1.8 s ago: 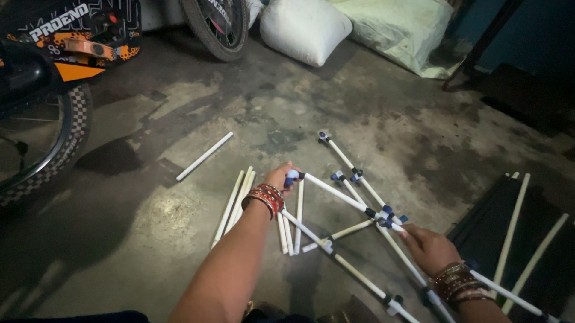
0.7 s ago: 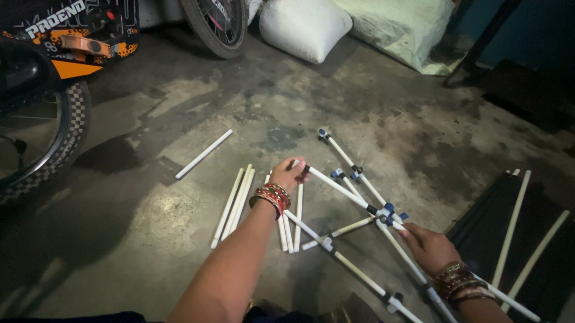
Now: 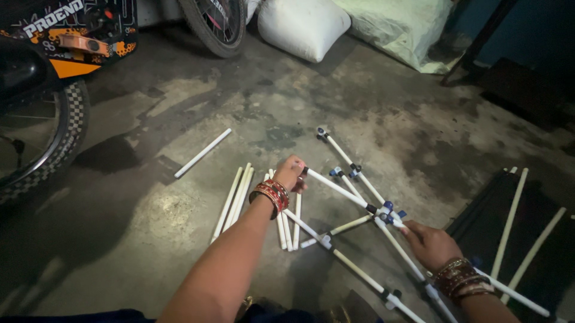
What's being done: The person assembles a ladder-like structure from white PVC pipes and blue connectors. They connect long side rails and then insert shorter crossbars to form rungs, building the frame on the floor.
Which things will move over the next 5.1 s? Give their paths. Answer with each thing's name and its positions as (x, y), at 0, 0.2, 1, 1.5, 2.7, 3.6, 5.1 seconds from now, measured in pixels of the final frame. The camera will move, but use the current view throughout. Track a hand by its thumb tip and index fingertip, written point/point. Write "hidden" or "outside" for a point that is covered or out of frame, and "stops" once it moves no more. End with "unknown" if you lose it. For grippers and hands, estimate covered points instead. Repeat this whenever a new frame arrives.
long white pipe rail with connectors: (420, 237) (419, 237) (420, 236) (419, 238) (421, 244) (418, 243) (449, 248)
long white pipe rail with connectors: (356, 269) (356, 269) (356, 269) (356, 269) (356, 269) (356, 269) (372, 257)
blue and white pipe connector: (302, 170) (301, 169) (308, 169) (300, 164) (292, 166) (295, 168) (381, 157)
left hand: (301, 164)/(304, 167) (301, 166)/(303, 168) (308, 163)/(310, 166) (299, 153)/(300, 159) (289, 160)/(291, 160) (292, 157)/(290, 161) (320, 212)/(322, 208)
right hand: (403, 230)/(403, 226) (401, 233)/(401, 229) (401, 228)/(401, 222) (391, 224)/(393, 223) (416, 246)/(414, 249) (415, 246)/(415, 248) (402, 238)/(406, 225)

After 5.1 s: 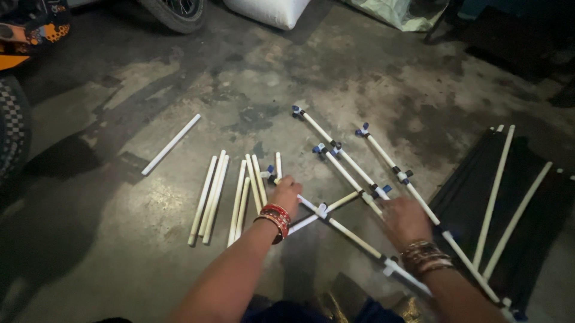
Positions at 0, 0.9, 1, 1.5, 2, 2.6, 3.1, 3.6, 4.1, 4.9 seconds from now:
long white pipe rail with connectors: (354, 238) (370, 213) (366, 209) (341, 197) (298, 170) (312, 165) (306, 161) (296, 152) (257, 171) (243, 176)
long white pipe rail with connectors: (378, 211) (378, 211) (378, 211) (378, 211) (378, 211) (378, 211) (378, 211) (378, 211) (383, 225) (371, 214)
short white pipe with end connector: (339, 167) (339, 167) (339, 167) (339, 167) (339, 167) (339, 167) (339, 167) (339, 167) (339, 167) (311, 121)
bunch of short white pipes: (222, 199) (213, 196) (209, 197) (201, 199) (201, 199) (201, 199) (175, 204) (161, 202) stops
short white pipe: (279, 170) (237, 173) (236, 174) (254, 188) (254, 188) (260, 180) (199, 184) (211, 190) stops
left hand: (298, 197)/(299, 193) (235, 202)/(239, 198) (239, 182)/(227, 178) (296, 151)/(302, 158) (246, 132)/(249, 133) (268, 209)/(264, 195) (205, 196)/(191, 187) (314, 166)/(300, 164) (262, 183)/(264, 180) (243, 181)/(241, 174)
right hand: (383, 217)/(387, 202) (363, 214)/(367, 204) (359, 210)/(362, 200) (347, 194)/(352, 180) (359, 216)/(366, 206) (342, 205)/(342, 210) (334, 202)/(335, 207) (323, 205)/(323, 189) (374, 218)/(377, 205) (366, 211)/(368, 202)

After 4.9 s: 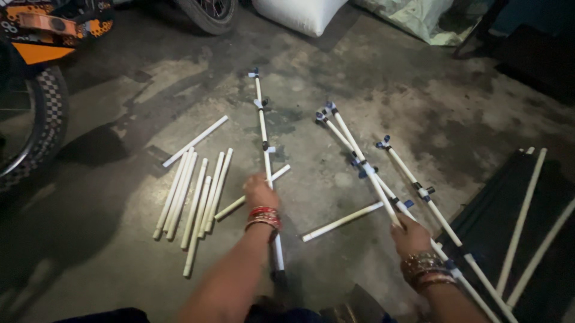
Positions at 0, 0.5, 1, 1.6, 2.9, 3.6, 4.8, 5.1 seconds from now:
long white pipe rail with connectors: (270, 179) (271, 173) (271, 173) (262, 173) (226, 204) (266, 144) stops
long white pipe rail with connectors: (400, 229) (356, 213) (368, 214) (389, 224) (414, 254) (428, 251) (420, 242) (391, 208)
short white pipe with end connector: (345, 130) (289, 118) (285, 106) (316, 124) (325, 136) stops
short white pipe: (247, 196) (247, 196) (247, 196) (247, 196) (259, 193) (276, 228) hidden hidden
short white pipe: (342, 221) (342, 221) (342, 221) (342, 221) (342, 221) (349, 218) (220, 163) (215, 160)
left hand: (270, 185)/(268, 177) (331, 177)/(333, 179) (302, 176)/(295, 175) (265, 192)/(261, 194) (253, 201)/(258, 196) (325, 235)/(327, 216) (206, 175)/(205, 170) (245, 146)/(244, 146)
right hand: (393, 226)/(396, 216) (360, 222)/(367, 207) (372, 230)/(374, 226) (391, 237)/(395, 232) (417, 264)/(421, 259) (428, 258)/(432, 256) (415, 246)/(424, 233) (387, 208)/(391, 195)

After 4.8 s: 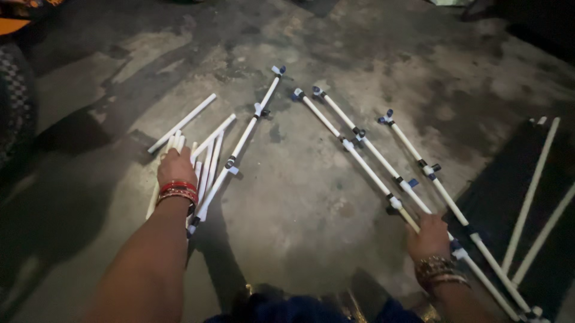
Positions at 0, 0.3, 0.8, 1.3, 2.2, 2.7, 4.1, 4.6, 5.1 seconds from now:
long white pipe rail with connectors: (413, 224) (385, 192) (372, 181) (376, 194) (388, 195) (388, 192) (374, 199) (380, 208) (381, 208)
short white pipe with end connector: (319, 115) (319, 115) (309, 106) (310, 119) (338, 109) (346, 103) (323, 115) (325, 115) (325, 107)
left hand: (188, 160)/(187, 155) (229, 128)/(228, 128) (325, 127)/(328, 126) (339, 138)/(344, 135) (356, 149)/(361, 139) (366, 162)/(372, 156) (354, 150)/(344, 159) (343, 157)/(343, 156) (385, 211)/(381, 207)
right hand: (408, 228)/(418, 214) (380, 190)/(384, 176) (359, 175)/(362, 163) (366, 184)/(369, 172) (388, 194)/(380, 194) (385, 187)/(373, 189) (377, 198)/(372, 208) (381, 219)/(385, 214) (380, 225)/(379, 205)

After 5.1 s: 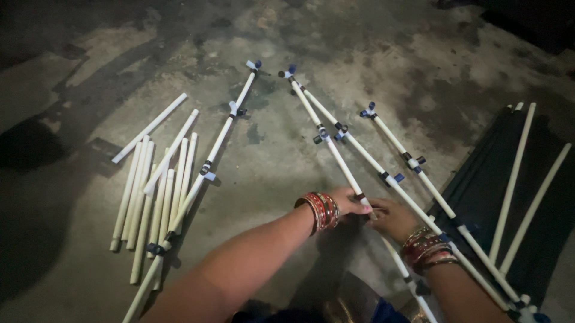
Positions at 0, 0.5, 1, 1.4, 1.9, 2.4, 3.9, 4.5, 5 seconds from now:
long white pipe rail with connectors: (367, 205) (369, 201) (369, 195) (377, 196) (379, 198) (377, 200) (371, 206) (373, 208) (363, 193)
short white pipe with end connector: (305, 103) (298, 86) (270, 97) (276, 87) (273, 85) (273, 83) (295, 97) (307, 129) (329, 154)
left hand: (371, 209)/(367, 205) (367, 192)/(362, 189) (358, 178)/(353, 176) (365, 174)/(357, 174) (360, 169)/(354, 170) (358, 169)/(350, 170) (361, 186)/(353, 185) (342, 158)/(339, 160) (314, 117)/(296, 123)
right hand: (366, 224)/(364, 203) (379, 225)/(374, 222) (410, 229)/(406, 228) (402, 250)/(407, 225) (418, 248)/(417, 243) (411, 245)/(410, 237) (374, 217)/(369, 214) (374, 196)/(374, 186) (355, 190)/(357, 193)

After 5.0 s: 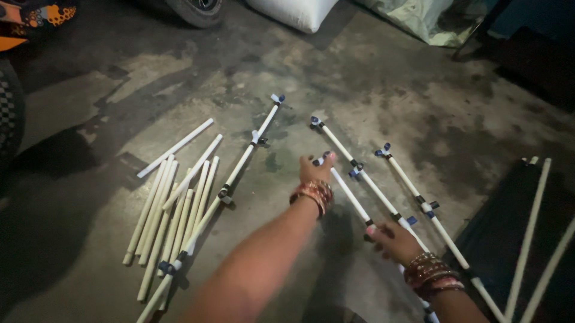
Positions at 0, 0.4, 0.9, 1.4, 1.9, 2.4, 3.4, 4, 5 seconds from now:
long white pipe rail with connectors: (203, 223) (203, 223) (201, 224) (210, 205) (193, 231) (199, 231) (216, 248) (263, 235) (278, 219)
long white pipe rail with connectors: (377, 233) (381, 240) (380, 231) (361, 205) (392, 246) (392, 246) hidden hidden hidden
short white pipe with end connector: (347, 191) (350, 196) (351, 189) (342, 179) (353, 193) (353, 193) hidden hidden hidden
left hand: (334, 155)/(317, 159) (333, 156)/(334, 161) (267, 159)/(263, 152) (235, 168)/(236, 162) (243, 198)/(246, 193) (243, 209)/(250, 205) (274, 215)/(279, 202) (304, 210)/(306, 198) (278, 208)/(284, 206)
right hand: (370, 230)/(372, 233) (374, 233)/(374, 238) (374, 224)/(375, 226) (360, 203)/(369, 202) (359, 162)/(362, 153) (401, 163)/(393, 164) (342, 181)/(341, 183) (363, 174)/(337, 181) (309, 187)/(306, 182)

